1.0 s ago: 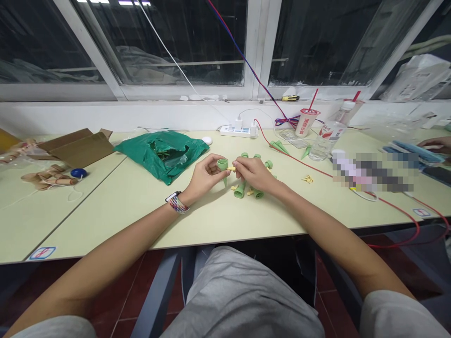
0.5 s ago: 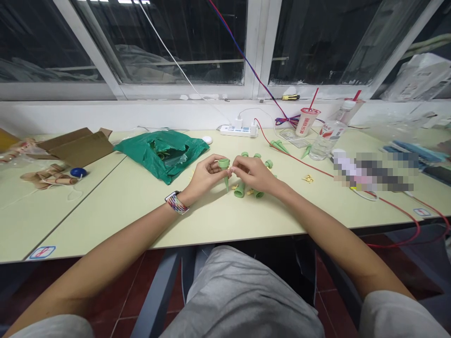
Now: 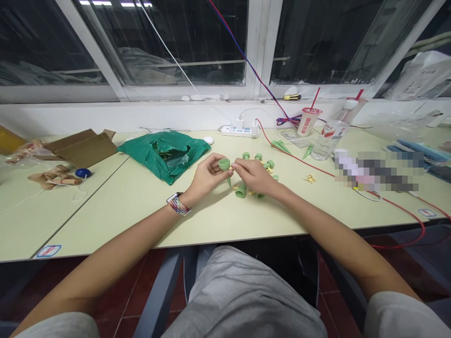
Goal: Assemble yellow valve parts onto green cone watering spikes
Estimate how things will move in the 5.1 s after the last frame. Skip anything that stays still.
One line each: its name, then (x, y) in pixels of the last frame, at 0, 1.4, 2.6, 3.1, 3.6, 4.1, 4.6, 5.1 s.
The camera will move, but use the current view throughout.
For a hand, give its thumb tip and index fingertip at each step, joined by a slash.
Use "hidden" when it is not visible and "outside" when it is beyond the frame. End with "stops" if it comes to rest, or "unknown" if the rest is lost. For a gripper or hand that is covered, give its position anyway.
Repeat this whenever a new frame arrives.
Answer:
green cone watering spike: (225, 169) (224, 168) (230, 170) (232, 175) (230, 177) stops
left hand: (235, 171)/(228, 164) (230, 171)/(226, 163) (233, 171)/(227, 167) (230, 176)/(225, 172) (230, 175)/(226, 178) (231, 180)/(233, 176) stops
right hand: (232, 164)/(241, 175) (232, 165)/(239, 174) (240, 150)/(245, 165) (253, 136)/(253, 156) stops

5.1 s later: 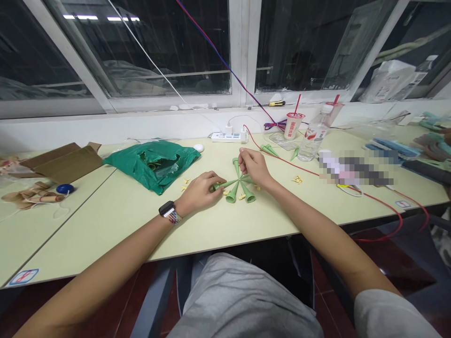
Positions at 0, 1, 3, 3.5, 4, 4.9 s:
green cone watering spike: (295, 153) (295, 153) hidden (268, 146) (219, 167) (177, 158)
left hand: (223, 187)/(227, 183) (223, 186)/(227, 183) (220, 181)/(223, 180) (218, 177)/(219, 174) (215, 168)/(215, 162) (172, 152)/(173, 147)
right hand: (238, 146)/(240, 163) (239, 147)/(240, 164) (290, 157)/(292, 151) (271, 147)/(271, 143) (236, 172)/(232, 166) (206, 186)/(204, 187)

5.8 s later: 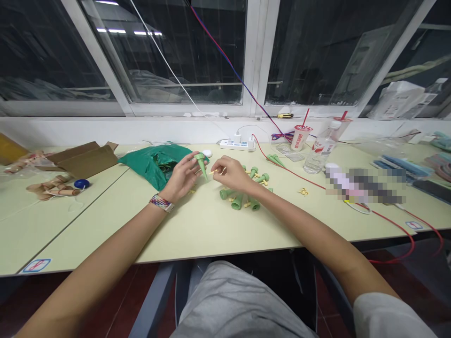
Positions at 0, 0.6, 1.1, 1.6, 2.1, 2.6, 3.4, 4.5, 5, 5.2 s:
green cone watering spike: (202, 165) (219, 172) (214, 169) (214, 170) (215, 170) (209, 176) (216, 188) (222, 179) stops
yellow valve part: (222, 171) (239, 173) hidden hidden hidden hidden hidden (227, 177) stops
left hand: (198, 159)/(198, 153) (214, 167)/(213, 164) (209, 164)/(208, 160) (209, 165)/(209, 161) (211, 165)/(209, 162) (213, 170)/(219, 173) (227, 193)/(230, 193) (222, 175)/(224, 164) (223, 179)/(224, 164) (221, 178)/(223, 167)
right hand: (215, 175)/(212, 174) (235, 171)/(233, 175) (240, 191)/(244, 193) (237, 192)/(240, 188) (239, 188)/(242, 189) (251, 165)/(251, 168) (251, 164)/(250, 167) (230, 177)/(230, 179) stops

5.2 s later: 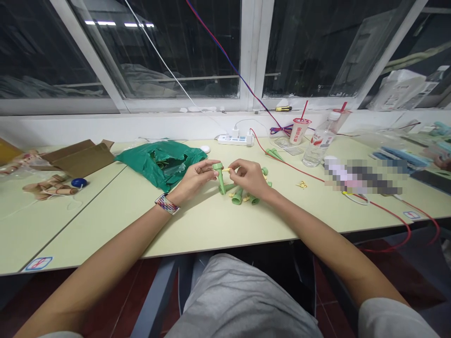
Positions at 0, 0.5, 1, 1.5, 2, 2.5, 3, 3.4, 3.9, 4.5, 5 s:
green cone watering spike: (220, 176) (219, 174) (221, 175) (222, 176) (219, 175) (210, 170) (213, 172) (213, 174) (216, 175) (219, 177) (219, 178)
yellow valve part: (228, 170) (226, 168) (227, 172) (227, 172) (224, 170) (212, 166) (216, 168) (217, 171) (219, 172) (223, 174) (222, 175)
yellow valve screw: (302, 185) (302, 185) (302, 185) (302, 185) (302, 185) (301, 183) (259, 164) (221, 169) (225, 170) (226, 173) (225, 174)
left hand: (219, 173)/(220, 163) (217, 171)/(220, 160) (221, 176)/(220, 162) (221, 176)/(221, 164) (219, 172)/(219, 162) (214, 166)/(212, 157) (218, 169)/(214, 159) (218, 170)/(214, 161) (221, 173)/(218, 163) (224, 175)/(220, 165) (225, 175)/(222, 166)
right hand: (230, 172)/(229, 174) (227, 172)/(228, 171) (222, 173)/(227, 174) (223, 175)/(227, 175) (225, 175)/(226, 170) (307, 180)/(303, 181) (262, 166)/(261, 165) (229, 170)/(225, 171) (232, 172)/(230, 173) (228, 168)/(231, 180) (228, 172)/(232, 177)

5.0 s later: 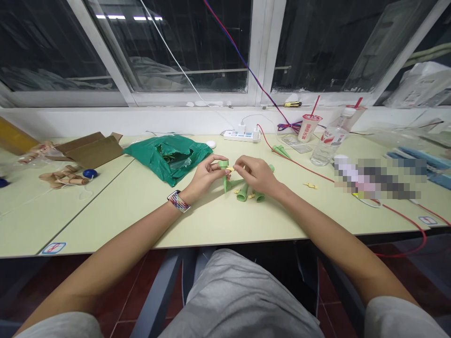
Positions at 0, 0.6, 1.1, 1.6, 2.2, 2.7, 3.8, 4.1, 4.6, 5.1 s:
left hand: (231, 170)/(228, 161) (232, 173)/(230, 164) (229, 170)/(226, 160) (232, 172)/(227, 160) (232, 170)/(228, 161) (225, 164)/(227, 159) (226, 171)/(222, 172) (225, 172)/(223, 173) (224, 173)/(229, 170) (226, 174)/(230, 170)
right hand: (234, 167)/(238, 172) (232, 168)/(239, 179) (231, 167)/(236, 176) (232, 166)/(232, 173) (230, 170)/(231, 173) (234, 164)/(238, 172) (254, 145)/(257, 156) (253, 145)/(256, 157) (251, 148)/(254, 158) (250, 149)/(254, 159)

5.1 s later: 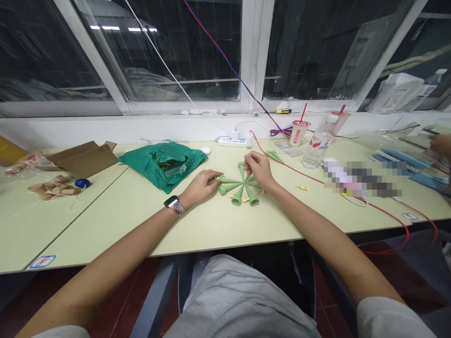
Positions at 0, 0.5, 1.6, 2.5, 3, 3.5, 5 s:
green cone watering spike: (273, 156) (273, 156) (273, 155) (273, 155) (211, 160) (186, 164) (207, 171)
left hand: (221, 180)/(225, 176) (222, 180)/(226, 177) (198, 181)/(200, 178) (202, 174)/(204, 173) (199, 157)/(201, 155) (183, 152)/(179, 150) (206, 166)/(209, 157)
right hand: (243, 155)/(247, 164) (243, 155)/(247, 165) (282, 155)/(279, 153) (283, 157)/(279, 155) (223, 164)/(221, 163) (195, 166)/(195, 166) (217, 169)/(216, 170)

